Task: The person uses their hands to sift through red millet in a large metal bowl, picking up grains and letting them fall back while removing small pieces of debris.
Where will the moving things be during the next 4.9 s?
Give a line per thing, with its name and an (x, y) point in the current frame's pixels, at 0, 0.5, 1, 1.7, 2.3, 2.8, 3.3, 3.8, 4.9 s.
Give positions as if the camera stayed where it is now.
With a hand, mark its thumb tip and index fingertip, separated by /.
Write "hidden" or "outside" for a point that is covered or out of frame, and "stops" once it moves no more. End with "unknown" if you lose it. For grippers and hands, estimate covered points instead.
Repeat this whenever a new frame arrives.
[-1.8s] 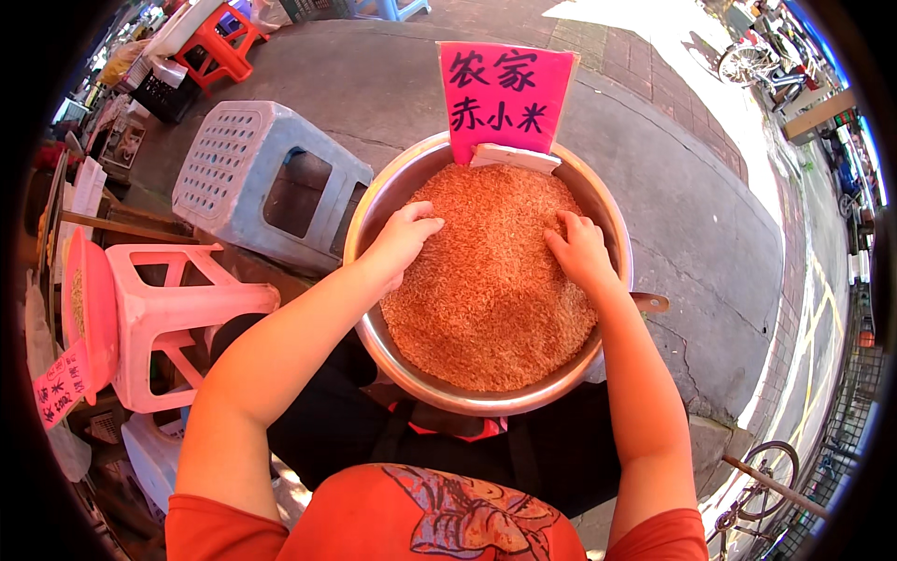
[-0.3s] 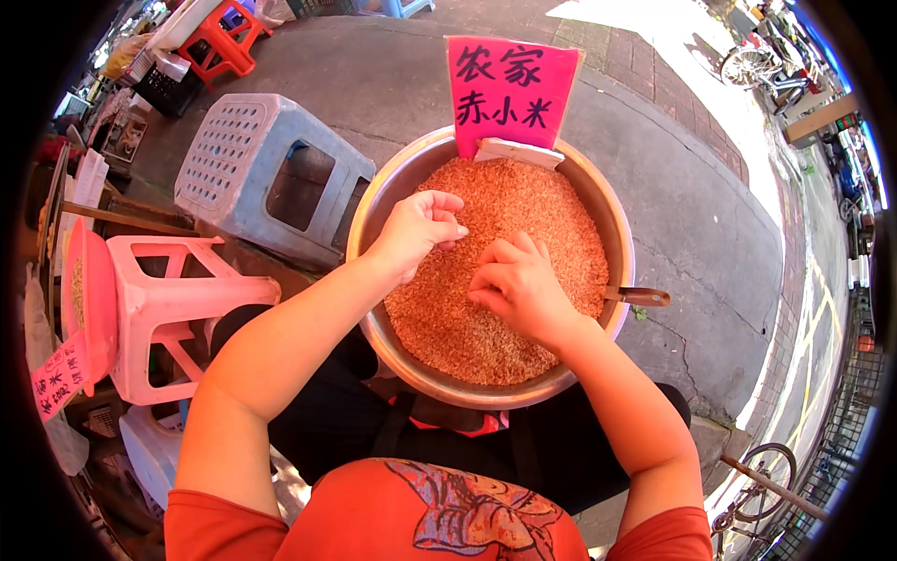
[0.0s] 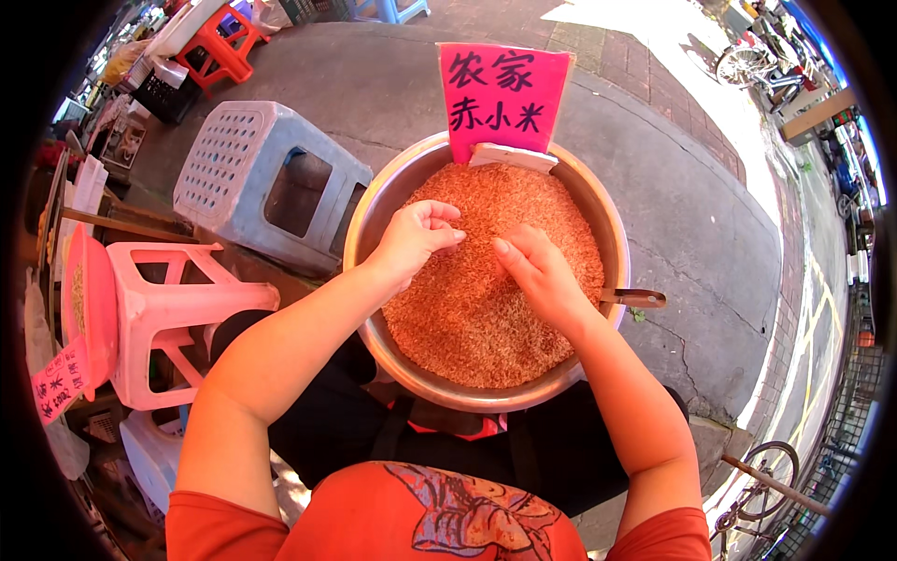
left hand: (464, 230)/(456, 213) (443, 235)/(426, 216) (429, 302)/(431, 231) (320, 493)/(313, 487) (322, 490)/(318, 484) (254, 243)/(241, 214) (423, 250)/(420, 224) (426, 268)/(421, 236) (424, 341)/(408, 270)
right hand: (494, 250)/(501, 262) (669, 197)/(651, 194) (535, 233)/(552, 215) (551, 240)/(562, 217) (560, 240)/(570, 217) (495, 225)/(496, 214) (505, 239)/(507, 228) (491, 226)/(487, 221) (554, 319)/(578, 284)

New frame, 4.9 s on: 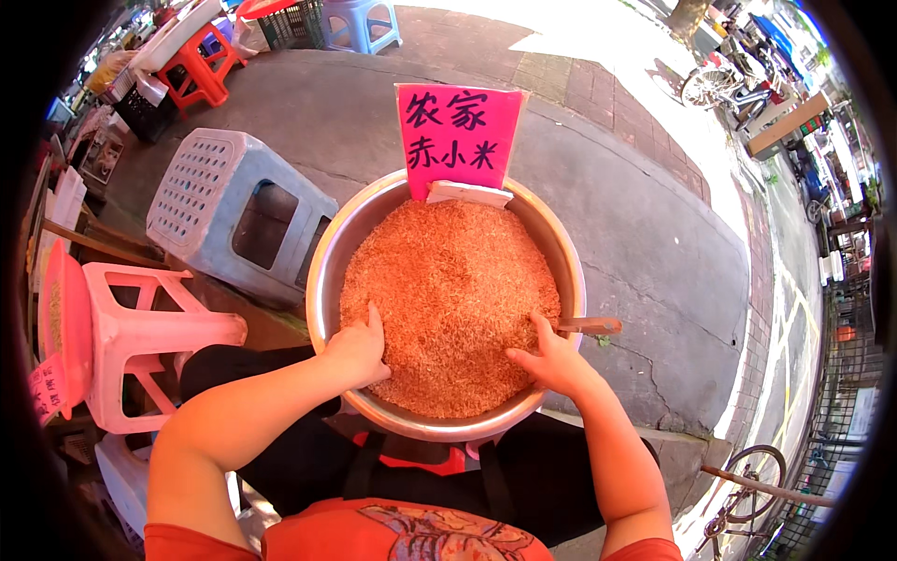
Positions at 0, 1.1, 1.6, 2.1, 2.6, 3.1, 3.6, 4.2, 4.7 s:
left hand: (384, 374)/(365, 305) (443, 340)/(423, 314) (439, 340)/(424, 310) stops
right hand: (508, 349)/(533, 313) (456, 260)/(454, 251) (458, 263)/(459, 256) (467, 256)/(474, 264) (471, 260)/(471, 268) (483, 277)/(464, 276) (458, 288)/(462, 289) (460, 299)/(470, 298) (647, 223)/(625, 220)

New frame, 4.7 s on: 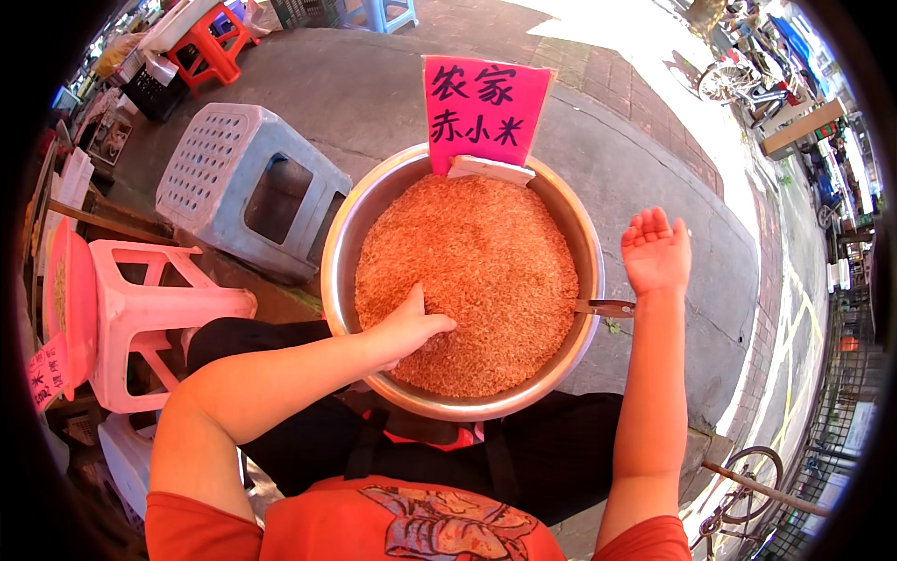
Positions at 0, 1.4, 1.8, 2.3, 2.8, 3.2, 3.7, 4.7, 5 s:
left hand: (456, 320)/(439, 285) (426, 244)/(418, 223) (422, 234)/(402, 224) (396, 233)/(398, 236) (428, 224)/(441, 221) (390, 233)/(397, 236) (417, 226)/(434, 234) (434, 215)/(438, 212) (423, 224)/(403, 182)
right hand: (673, 213)/(651, 208) (497, 365)/(499, 359) (425, 405)/(436, 376) (407, 396)/(412, 380) (414, 341)/(421, 312) (487, 400)/(499, 386) (456, 357)/(462, 339) (495, 246)/(497, 232) (528, 264)/(520, 249)

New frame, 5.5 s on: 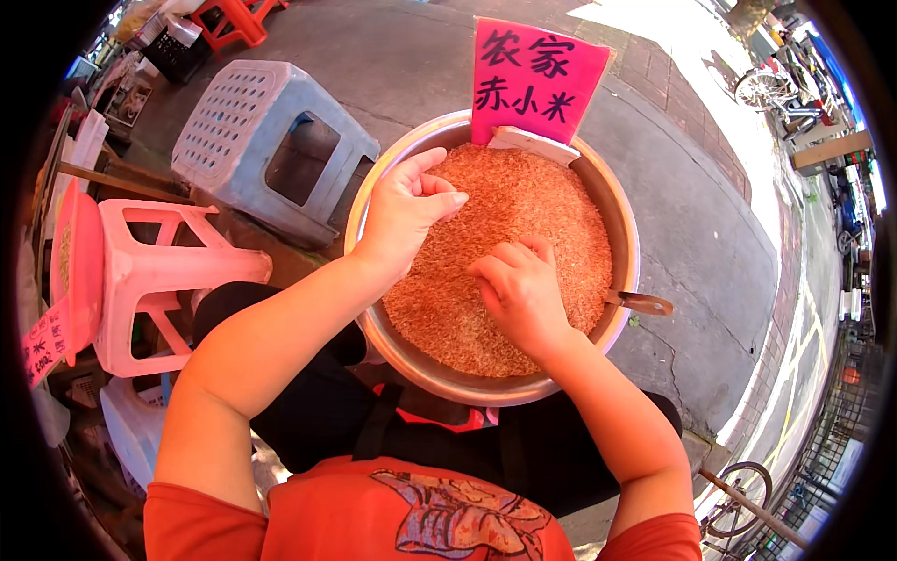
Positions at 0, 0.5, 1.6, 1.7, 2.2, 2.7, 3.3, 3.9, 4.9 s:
left hand: (461, 193)/(445, 153) (447, 176)/(440, 154) (456, 200)/(461, 192) (455, 201)/(458, 192) (449, 201)/(429, 195) (464, 197)/(453, 189) (433, 238)/(423, 246) (477, 204)/(480, 201) (509, 189)/(515, 198)
right hand: (484, 282)/(478, 277) (422, 279)/(421, 279) (546, 210)/(542, 219) (638, 189)/(626, 192) (563, 224)/(583, 213) (606, 229)/(600, 215) (566, 267)/(564, 261) (574, 216)/(566, 201) (525, 219)/(517, 213)

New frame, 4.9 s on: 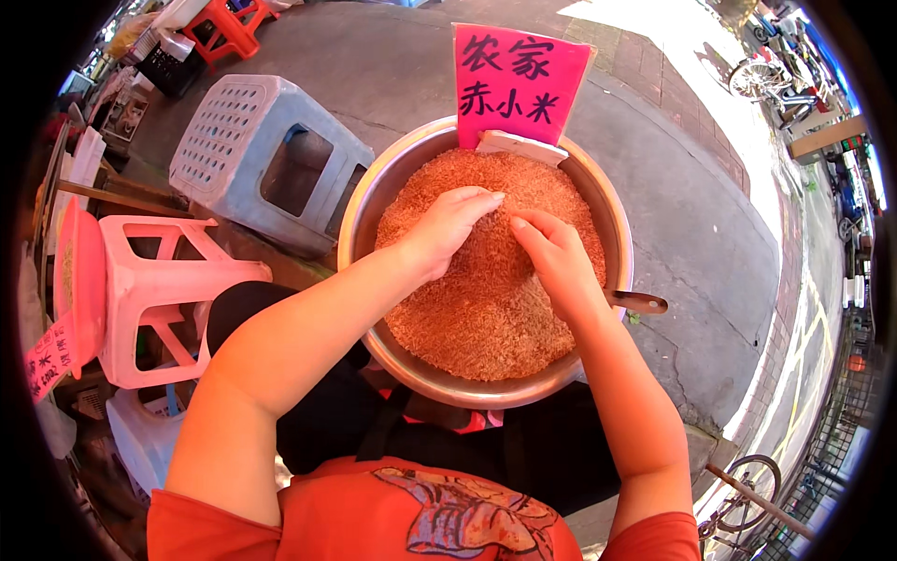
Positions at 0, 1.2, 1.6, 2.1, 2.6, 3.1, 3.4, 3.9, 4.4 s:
left hand: (498, 194)/(505, 202) (425, 169)/(439, 185) (433, 183)/(444, 200) (453, 190)/(462, 206) (442, 199)/(451, 209) (440, 193)/(444, 198) (423, 206)/(408, 197) (460, 197)/(461, 201) (469, 154)/(466, 161)
right hand: (515, 223)/(508, 217) (428, 334)/(424, 335) (471, 282)/(472, 276) (543, 244)/(528, 250) (509, 254)/(518, 262) (549, 227)/(552, 235) (722, 227)/(702, 216) (541, 215)/(536, 215) (551, 171)/(549, 171)

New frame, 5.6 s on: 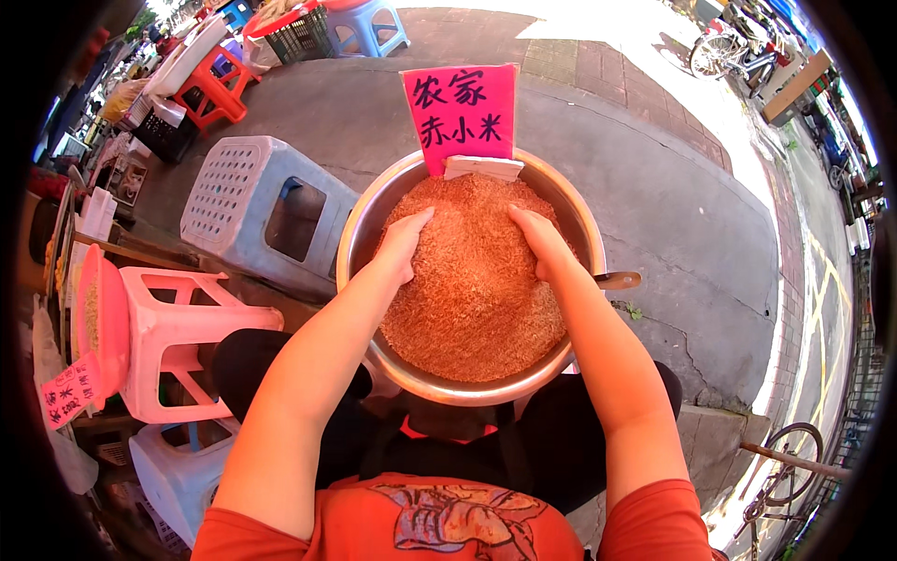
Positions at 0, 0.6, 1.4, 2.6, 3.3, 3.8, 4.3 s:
left hand: (427, 208)/(436, 216) (406, 241)/(405, 237) (418, 237)/(434, 238) (434, 244)/(430, 244) (434, 246)/(433, 245) (428, 244)/(430, 245) (439, 245)/(438, 243)
right hand: (509, 204)/(501, 214) (475, 300)/(471, 286) (507, 371)/(499, 344) (482, 291)/(474, 283) (488, 255)/(492, 259) (590, 199)/(571, 203) (502, 251)/(513, 228)

